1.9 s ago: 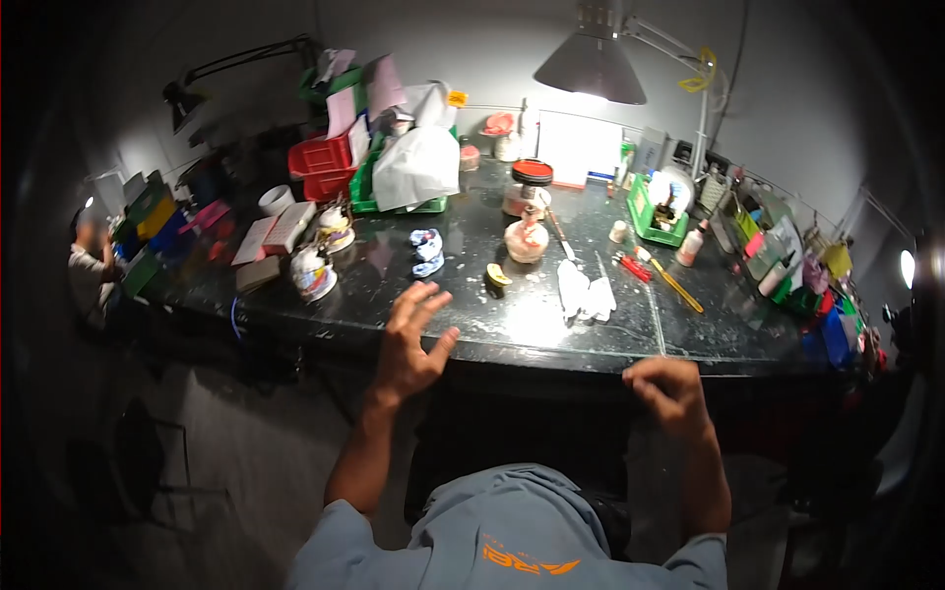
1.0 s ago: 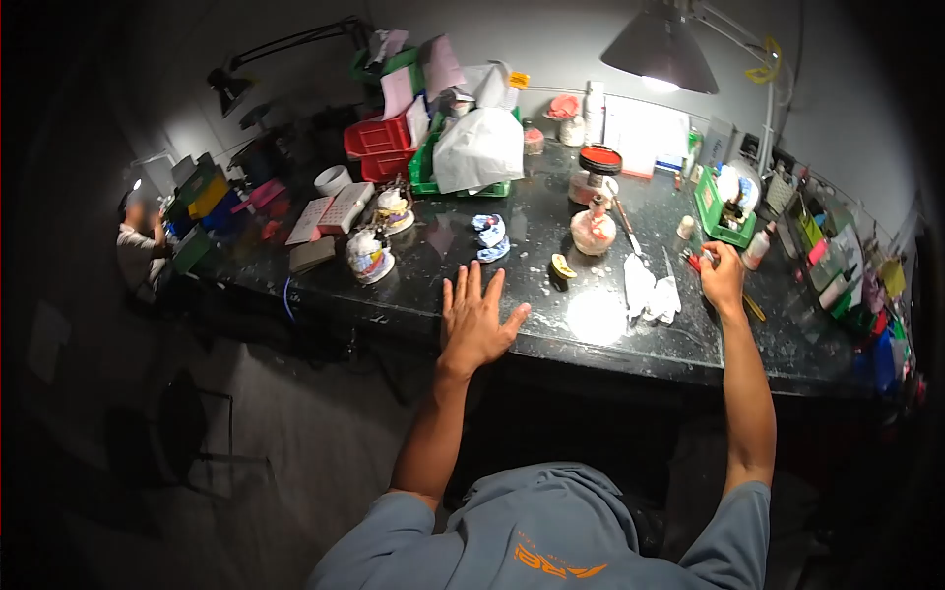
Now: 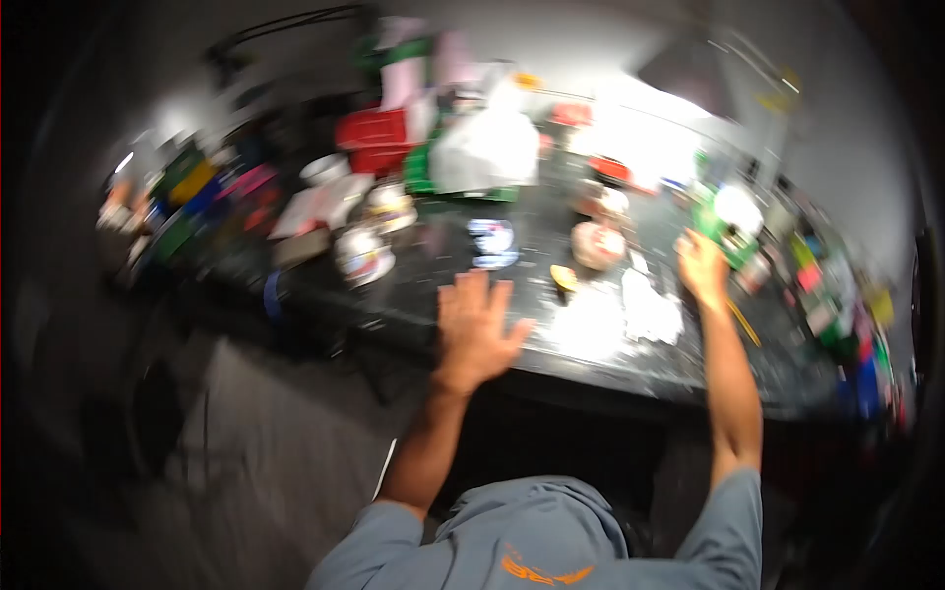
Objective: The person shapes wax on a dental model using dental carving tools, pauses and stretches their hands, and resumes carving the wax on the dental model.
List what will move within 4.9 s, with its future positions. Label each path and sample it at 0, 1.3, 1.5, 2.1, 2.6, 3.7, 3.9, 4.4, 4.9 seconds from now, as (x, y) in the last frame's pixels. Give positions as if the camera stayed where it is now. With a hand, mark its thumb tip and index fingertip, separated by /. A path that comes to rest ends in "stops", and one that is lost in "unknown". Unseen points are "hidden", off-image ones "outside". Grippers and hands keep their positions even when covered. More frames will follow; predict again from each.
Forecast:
small whitish burner cap: hidden (687, 246) (672, 246) (666, 265) (665, 267) (663, 267) (662, 267) (662, 267) (673, 258)
left hand: (526, 322)/(502, 282) (571, 210)/(577, 202) (563, 200)/(568, 201) (507, 184)/(507, 192) (500, 177)/(493, 192) (570, 293)/(565, 256) (568, 294)/(567, 260) (563, 294)/(567, 261) (560, 291)/(577, 265)
right hand: (683, 242)/(689, 231) (690, 242)/(697, 241) (675, 240)/(682, 238) (671, 262)/(674, 253) (669, 265)/(672, 254) (667, 265)/(672, 253) (666, 265)/(671, 254) (666, 266)/(671, 254) (680, 259)/(683, 244)

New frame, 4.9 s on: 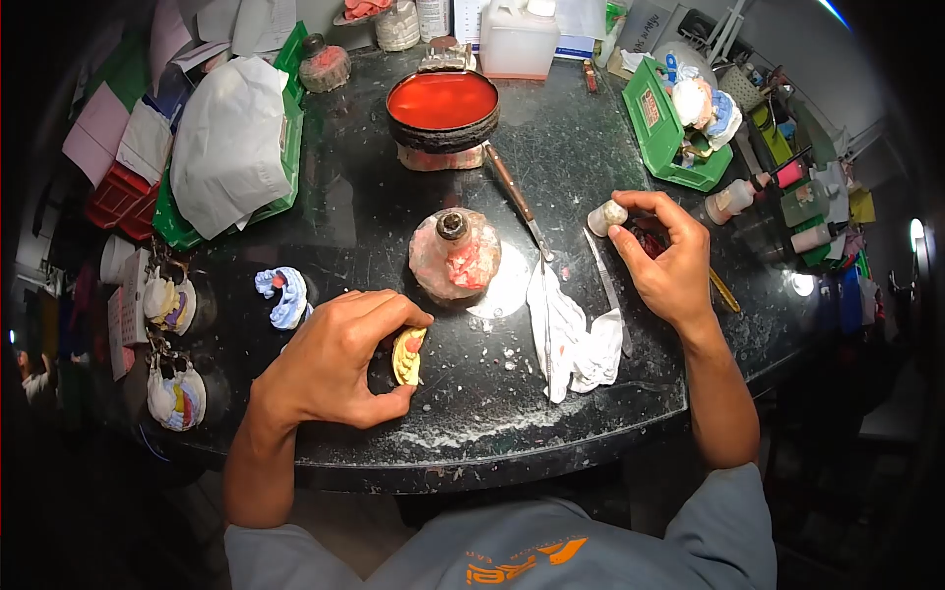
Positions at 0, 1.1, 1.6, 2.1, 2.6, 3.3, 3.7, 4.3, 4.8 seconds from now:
yellow dental model with pink wax: (408, 355) (412, 361) (441, 379) (455, 388) (455, 398) (455, 400) (456, 401) (472, 391) (474, 392)
flat steel carving tool: (604, 276) hidden (656, 388) (548, 412) (553, 430) (550, 432) (550, 432) (558, 420) (556, 420)
left hand: (406, 386)/(422, 327) (410, 394)/(425, 331) (438, 416)/(461, 346) (442, 421)/(476, 359) (439, 425)/(475, 373) (440, 424)/(474, 373) (441, 425)/(474, 374) (469, 422)/(483, 361) (473, 423)/(480, 362)
right hand: (620, 225)/(624, 198) (629, 265)/(618, 255) (642, 415)/(623, 318) (510, 412)/(506, 389) (503, 419)/(505, 412) (503, 420)/(504, 419) (504, 421)/(511, 419) (511, 408)/(519, 403) (506, 404)/(519, 404)

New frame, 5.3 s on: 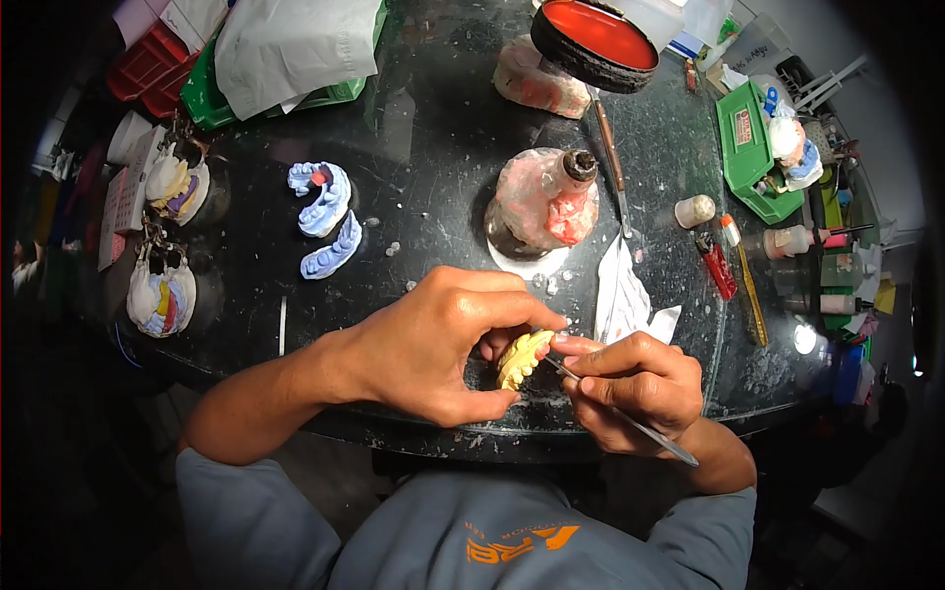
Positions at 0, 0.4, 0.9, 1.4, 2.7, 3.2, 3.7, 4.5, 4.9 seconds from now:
yellow dental model with pink wax: (523, 358) (518, 363) (516, 363) (519, 362) (551, 371) (545, 370) (530, 373) (522, 362) (522, 362)
flat steel carving tool: (620, 412) (614, 415) (616, 415) (619, 418) (653, 418) (646, 416) (642, 417) (625, 424) (622, 425)
left hand: (511, 389)/(560, 327) (503, 390)/(559, 330) (498, 393)/(559, 335) (501, 392)/(559, 336) (537, 423)/(580, 325) (525, 420)/(575, 322) (517, 416)/(569, 342) (514, 370)/(541, 368) (515, 371)/(543, 370)
right hand: (566, 386)/(583, 388) (564, 394)/(575, 393) (564, 399)/(576, 396) (569, 400)/(583, 397) (596, 391)/(615, 391) (588, 387)/(612, 391) (585, 392)/(606, 395) (566, 403)/(588, 401) (565, 405)/(588, 406)

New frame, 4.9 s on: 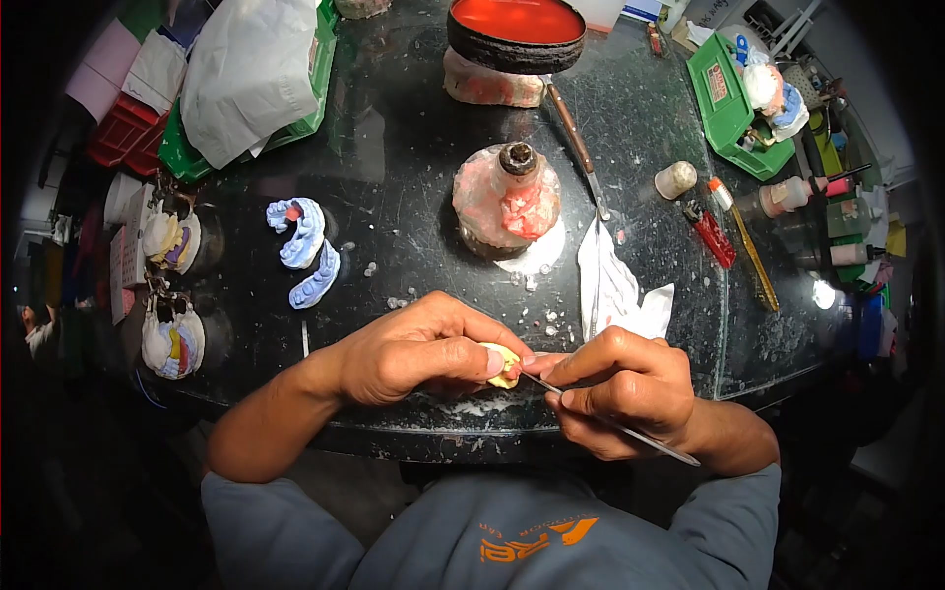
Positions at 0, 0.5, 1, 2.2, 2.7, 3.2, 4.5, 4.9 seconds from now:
yellow dental model with pink wax: (501, 364) (500, 365) (500, 367) (501, 366) (510, 354) (516, 344) (509, 365) (508, 365)
flat steel carving tool: (610, 419) (608, 421) (609, 424) (610, 422) (642, 410) (627, 434) (617, 424) (615, 424)
left hand: (486, 375)/(529, 368) (498, 363)/(531, 373) (486, 376)/(528, 369) (486, 379)/(527, 367) (494, 388)/(542, 326) (518, 393)/(529, 295) (533, 392)/(487, 332) (537, 386)/(490, 334)
right hand: (548, 403)/(570, 402) (548, 403)/(575, 405) (548, 404)/(578, 407) (549, 401)/(579, 406) (584, 381)/(612, 390) (565, 406)/(588, 411) (547, 404)/(575, 407) (545, 405)/(572, 406)

